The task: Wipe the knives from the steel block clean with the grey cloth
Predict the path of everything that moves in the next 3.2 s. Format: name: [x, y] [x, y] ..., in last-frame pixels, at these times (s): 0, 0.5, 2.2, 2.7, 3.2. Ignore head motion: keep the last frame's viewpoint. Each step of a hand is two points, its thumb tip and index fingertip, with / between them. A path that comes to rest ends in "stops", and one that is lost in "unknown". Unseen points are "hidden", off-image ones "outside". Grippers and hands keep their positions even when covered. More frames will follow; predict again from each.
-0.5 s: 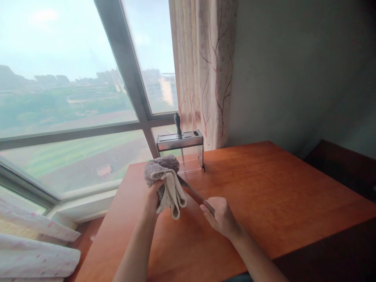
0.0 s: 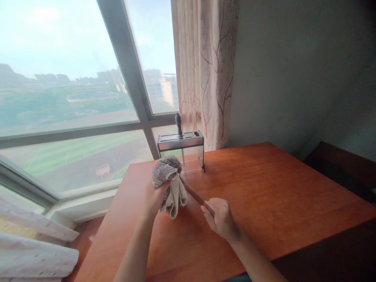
grey patterned cloth: [169, 182] [161, 186] [169, 187] [173, 188] [170, 186]
black-handled cleaver: [186, 187] [190, 178] [188, 183] [186, 185] [190, 179]
left hand: [170, 183]/[165, 177] [150, 176]/[152, 176] [168, 174]/[171, 174] [169, 176]/[173, 174] [172, 180]/[171, 177]
right hand: [204, 208]/[203, 213] [210, 202]/[209, 213] [204, 203]/[206, 217] [200, 209]/[201, 218] [211, 196]/[210, 214]

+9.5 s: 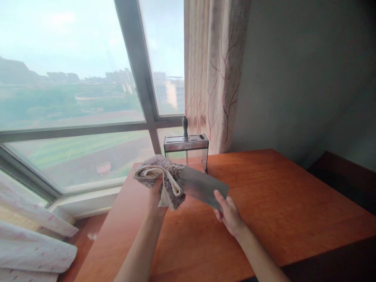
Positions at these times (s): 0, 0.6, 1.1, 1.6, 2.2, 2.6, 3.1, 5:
grey patterned cloth: [163, 179] [166, 182] [169, 183] [173, 184] [154, 179] [154, 176] [148, 180] [174, 187]
black-handled cleaver: [191, 183] [189, 194] [196, 193] [193, 183] [187, 187] [189, 187] [188, 188] [190, 185]
right hand: [217, 192]/[217, 212] [206, 212]/[200, 209] [208, 206]/[203, 208] [211, 197]/[205, 207] [216, 197]/[209, 209] [217, 199]/[214, 207] [217, 197]/[211, 203] [203, 208]/[199, 221]

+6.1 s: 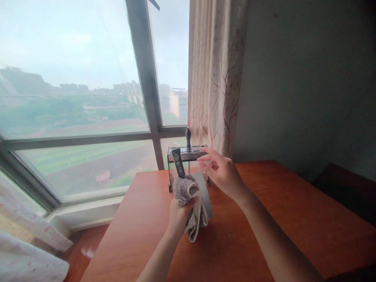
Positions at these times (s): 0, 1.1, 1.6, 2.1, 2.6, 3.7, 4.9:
grey patterned cloth: [191, 201] [198, 204] [193, 203] stops
black-handled cleaver: [200, 185] [202, 144] [182, 126] [184, 126] [185, 123] [183, 126] [178, 167]
left hand: [196, 198]/[194, 194] [201, 204]/[200, 199] [196, 198]/[194, 195] stops
right hand: [201, 163]/[199, 151] [191, 98]/[192, 98] [159, 88]/[169, 87] [171, 86]/[175, 86] [177, 83]/[182, 83] [172, 86]/[176, 87] [167, 136]/[169, 135]

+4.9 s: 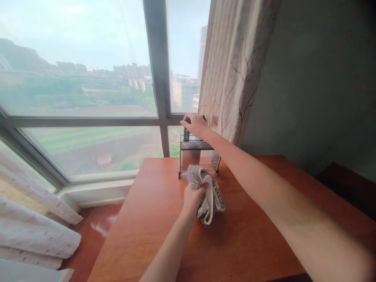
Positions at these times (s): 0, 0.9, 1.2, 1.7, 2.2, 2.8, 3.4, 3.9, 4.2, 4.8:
grey patterned cloth: [206, 191] [205, 188] [197, 183] [199, 184] [198, 184] [188, 181] [179, 178] [185, 179] [181, 180] [174, 180]
black-handled honing steel: [200, 153] [200, 153] [201, 137] [205, 121] [224, 83] [215, 164] [206, 187] [200, 195] [195, 199] [193, 197]
left hand: [208, 185]/[205, 181] [201, 180]/[200, 175] [183, 176]/[193, 173] [183, 176]/[195, 172] [184, 176]/[194, 172] [174, 174]/[182, 169] [168, 174]/[173, 165] [179, 175]/[183, 172] [174, 173]/[182, 170] [164, 174]/[169, 165]
right hand: [182, 122]/[183, 121] [201, 111]/[202, 107] [199, 125]/[200, 114] [205, 103]/[205, 91] [222, 48]/[228, 34] [245, 159]/[249, 155] [237, 188]/[230, 197] [221, 200]/[215, 205] [212, 210]/[208, 213] [215, 207]/[209, 209]

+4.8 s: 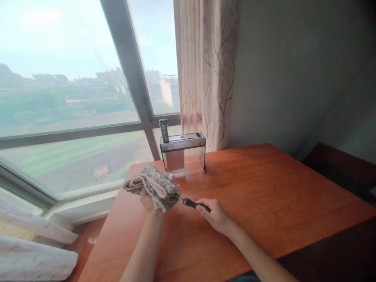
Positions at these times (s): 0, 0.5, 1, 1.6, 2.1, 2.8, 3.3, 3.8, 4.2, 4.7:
grey patterned cloth: [155, 186] [168, 183] [156, 183] [146, 185] [169, 180] [153, 180] [157, 181] [166, 182] [162, 181] [155, 180]
black-handled honing steel: [180, 199] [187, 195] [180, 196] [182, 195] [189, 193] [190, 187] [186, 191] [189, 193] [185, 191] [182, 189]
left hand: [144, 181]/[149, 171] [164, 180]/[169, 176] [150, 177]/[154, 171] [136, 181]/[147, 172] [164, 177]/[170, 174] [152, 176]/[151, 174] [152, 178]/[157, 171] [160, 178]/[164, 172] [157, 177]/[160, 170] [150, 177]/[154, 170]
right hand: [197, 207]/[193, 210] [196, 198]/[194, 204] [197, 205]/[194, 201] [206, 192]/[202, 202] [200, 201]/[196, 197] [216, 187]/[209, 190] [208, 192]/[202, 196] [201, 202]/[197, 194] [203, 199]/[200, 195] [203, 200]/[202, 192]

